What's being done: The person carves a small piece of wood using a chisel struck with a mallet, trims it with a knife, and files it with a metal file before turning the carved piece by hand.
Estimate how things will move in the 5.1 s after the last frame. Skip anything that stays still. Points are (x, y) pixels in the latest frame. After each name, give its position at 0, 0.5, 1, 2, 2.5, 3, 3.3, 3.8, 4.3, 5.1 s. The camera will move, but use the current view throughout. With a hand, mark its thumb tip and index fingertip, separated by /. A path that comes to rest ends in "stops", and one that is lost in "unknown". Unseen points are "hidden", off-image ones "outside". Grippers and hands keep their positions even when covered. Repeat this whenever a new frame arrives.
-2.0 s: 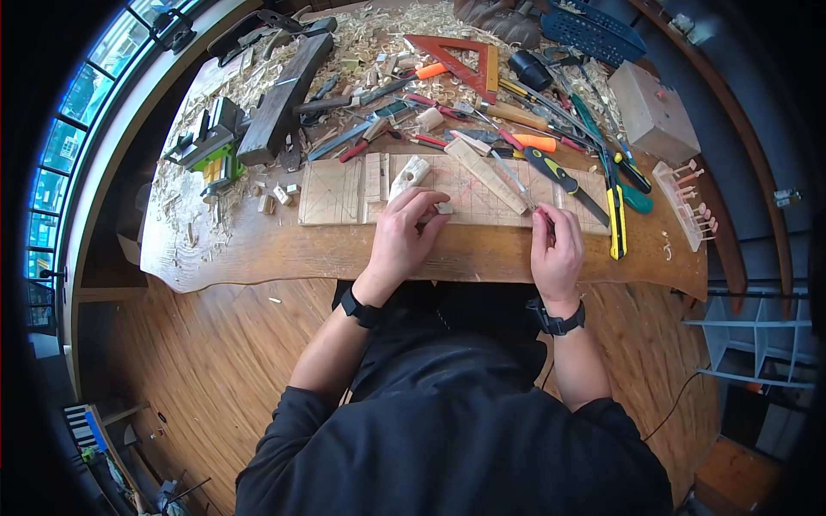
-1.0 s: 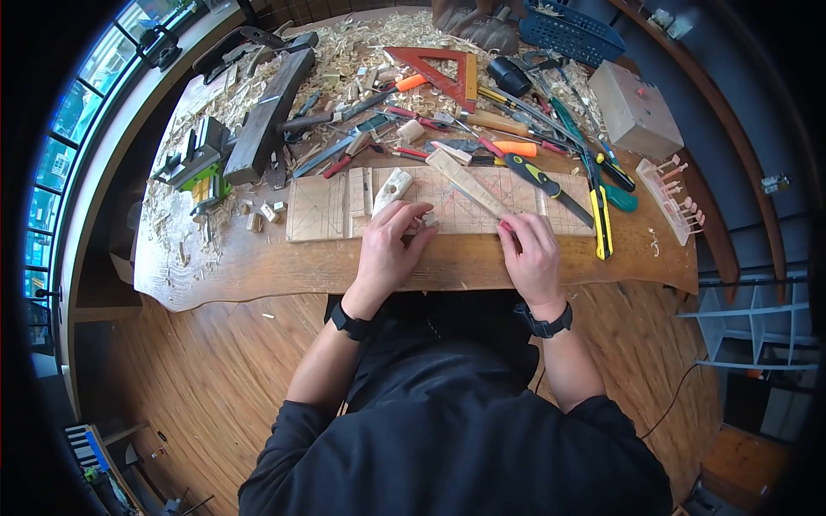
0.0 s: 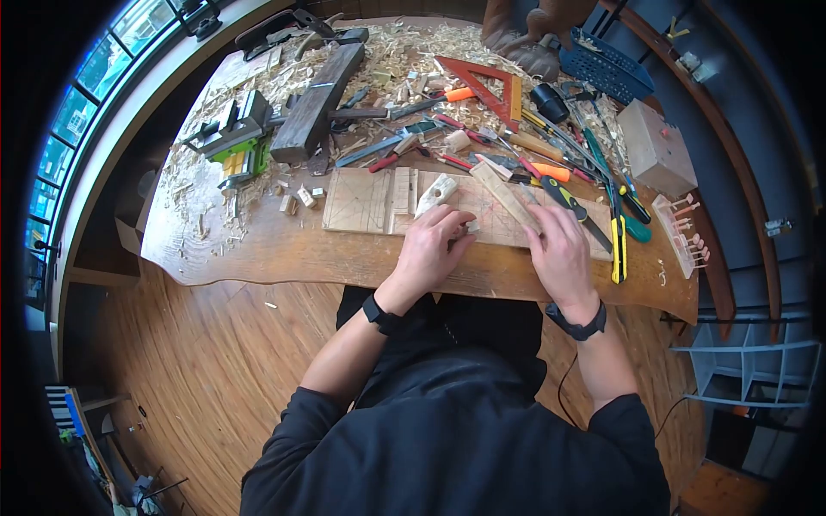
orange-handled chisel: (536, 166) (536, 166) (536, 166) (536, 166) (538, 168) (612, 136) (625, 140) (589, 195) (537, 197) (549, 207)
right hand: (529, 228)/(534, 209) (438, 141)/(434, 126) (419, 149)/(421, 143) (587, 142)/(586, 131) (557, 179)/(555, 169) (631, 128)/(633, 125) (656, 121)/(647, 134) (618, 151)/(614, 156) (527, 172)/(542, 173) (600, 166)/(567, 179)

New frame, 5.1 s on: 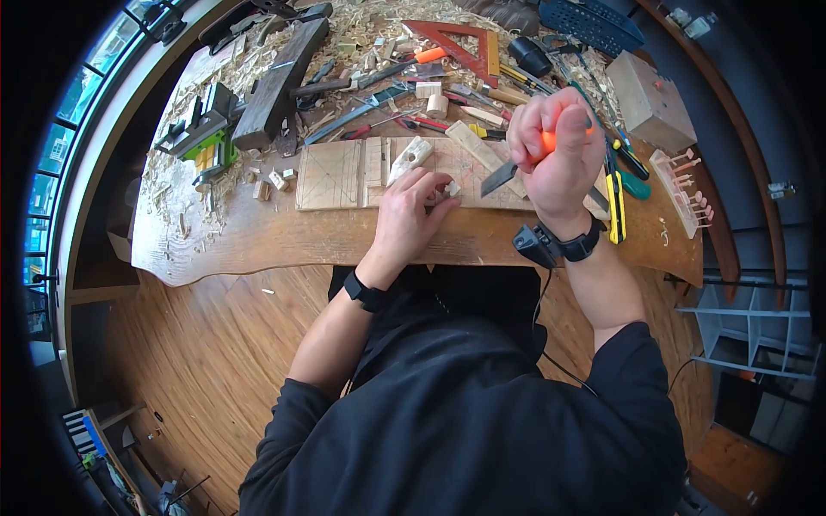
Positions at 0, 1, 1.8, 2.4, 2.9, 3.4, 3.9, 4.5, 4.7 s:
orange-handled chisel: (520, 160) (475, 161) (459, 163) (496, 165) (489, 154) (487, 160) (486, 163) (491, 142) (500, 145)
left hand: (456, 203)/(447, 182) (454, 201)/(445, 184) (453, 200)/(444, 183) (460, 190)/(461, 172) (462, 191)/(459, 173) (462, 192)/(459, 175) (462, 191)/(459, 175) (483, 173)/(479, 168) (492, 171)/(496, 170)
right hand: (580, 109)/(545, 128) (554, 95)/(525, 127) (519, 111)/(500, 124) (538, 143)/(498, 115) (517, 108)/(490, 96) (515, 121)/(487, 111) (507, 131)/(490, 113) (508, 123)/(490, 114) (507, 91)/(491, 105)

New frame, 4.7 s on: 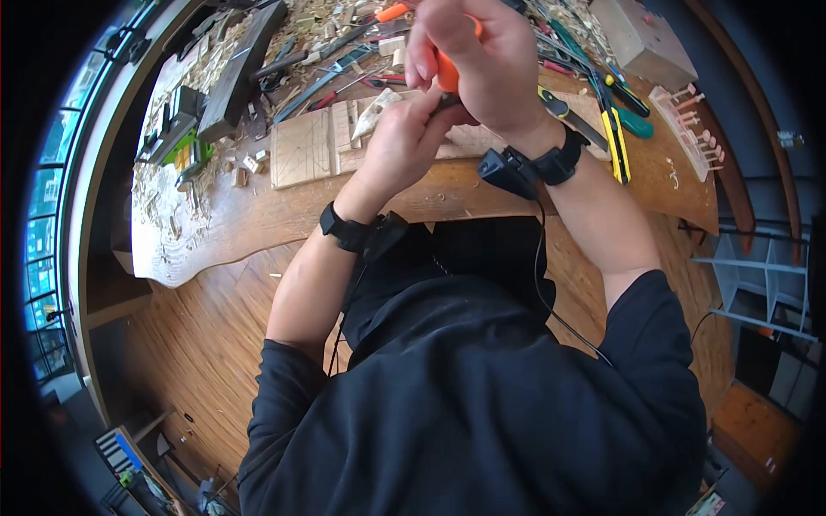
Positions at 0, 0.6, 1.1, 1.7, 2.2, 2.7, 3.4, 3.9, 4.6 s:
orange-handled chisel: (448, 77) (443, 80) (434, 84) (420, 77) (421, 83) (410, 82) (422, 90) (440, 89) (425, 97)
left hand: (459, 113)/(464, 111) (451, 117)/(451, 114) (472, 106)/(470, 73) (455, 79)/(460, 108) (453, 83)/(446, 119) (445, 73)/(439, 115) (457, 88)/(452, 121) (459, 85)/(458, 118) (452, 91)/(445, 122)
right hand: (429, 11)/(425, 34) (423, 6)/(421, 56) (426, 12)/(426, 61) (518, 83)/(491, 4) (581, 128)/(583, 126) (448, 152)/(459, 124) (438, 138)/(444, 132) (474, 125)/(476, 101) (543, 27)/(544, 18)

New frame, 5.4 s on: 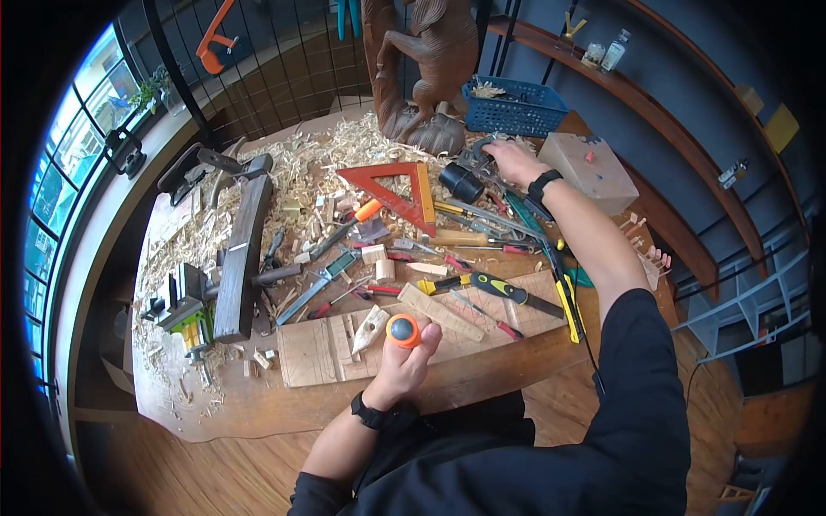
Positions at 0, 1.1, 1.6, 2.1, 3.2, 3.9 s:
orange-handled chisel: (405, 339) (409, 328) (409, 328) (399, 326) (405, 317) (409, 319)
black rubber mallet: (475, 190) (544, 143) (531, 163) (511, 264) hidden (480, 318)
metal try square: (479, 152) (528, 149) (494, 198) stops
right hand: (499, 158)/(484, 147) (565, 146)/(567, 146) (566, 151)/(569, 153) (540, 315)/(538, 326) (580, 345)/(584, 327) (550, 384)/(566, 356)

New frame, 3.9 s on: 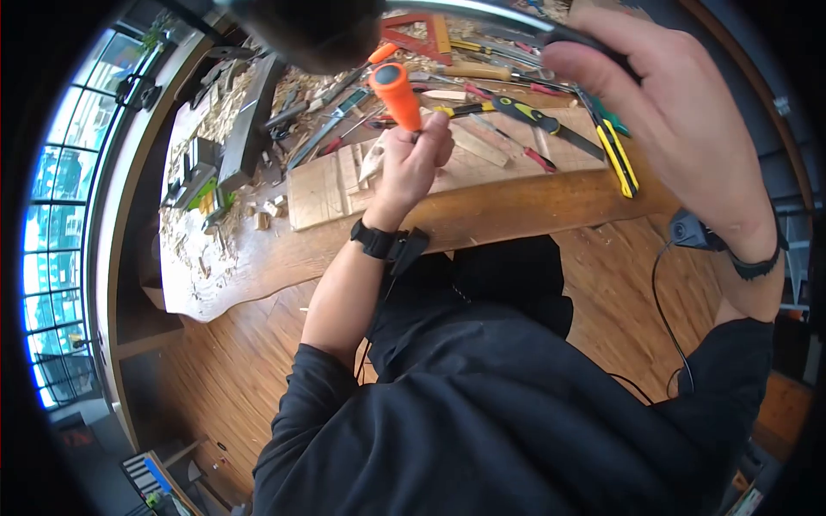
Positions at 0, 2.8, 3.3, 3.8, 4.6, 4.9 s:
orange-handled chisel: (407, 116) (399, 121) (396, 120) (386, 107) (346, 113) (339, 117)
black rubber mallet: (432, 10) (475, 37) (437, 2) (502, 92) (497, 107) (497, 107)
left hand: (439, 114)/(434, 150) (431, 111)/(427, 150) (432, 112)/(426, 151) (408, 111)/(418, 134) (363, 111)/(383, 128) (340, 122)/(383, 126)
right hand: (533, 47)/(573, 68) (567, 77)/(619, 110) (583, 70)/(613, 90) (546, 123)/(561, 126) (505, 155)/(510, 137) (447, 179)/(444, 146)

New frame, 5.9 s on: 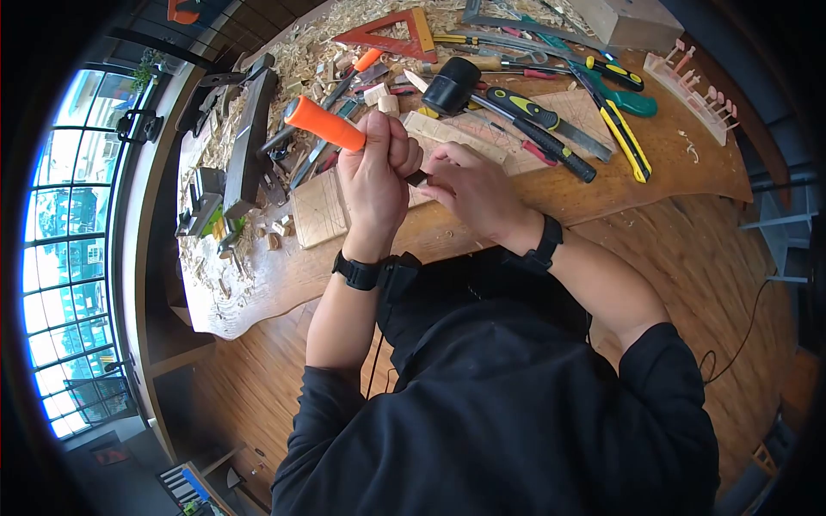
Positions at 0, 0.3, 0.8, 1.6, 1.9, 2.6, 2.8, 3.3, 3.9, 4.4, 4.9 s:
orange-handled chisel: (356, 142) (360, 141) (360, 140) (381, 142) (375, 144) (382, 139) (385, 139) (390, 139) (400, 140) stops
black rubber mallet: (487, 103) (487, 103) (487, 103) (487, 103) (487, 103) (484, 100) (483, 102) outside (409, 32) (405, 40) (408, 49)
left hand: (372, 113)/(399, 137) (378, 114)/(403, 136) (377, 113)/(403, 134) (408, 128)/(408, 166) (398, 127)/(401, 165) (405, 128)/(412, 167) (407, 127)/(415, 167) (411, 131)/(421, 166) (418, 130)/(425, 166) stops
right hand: (428, 191)/(438, 181) (427, 192)/(438, 183) (426, 192)/(437, 183) (429, 191)/(424, 176) (496, 149)/(493, 125) (532, 143)/(546, 132) (531, 122)/(550, 105) (555, 56)/(555, 86) (576, 105)/(593, 87) (577, 117)/(593, 103) (576, 134)/(593, 113)

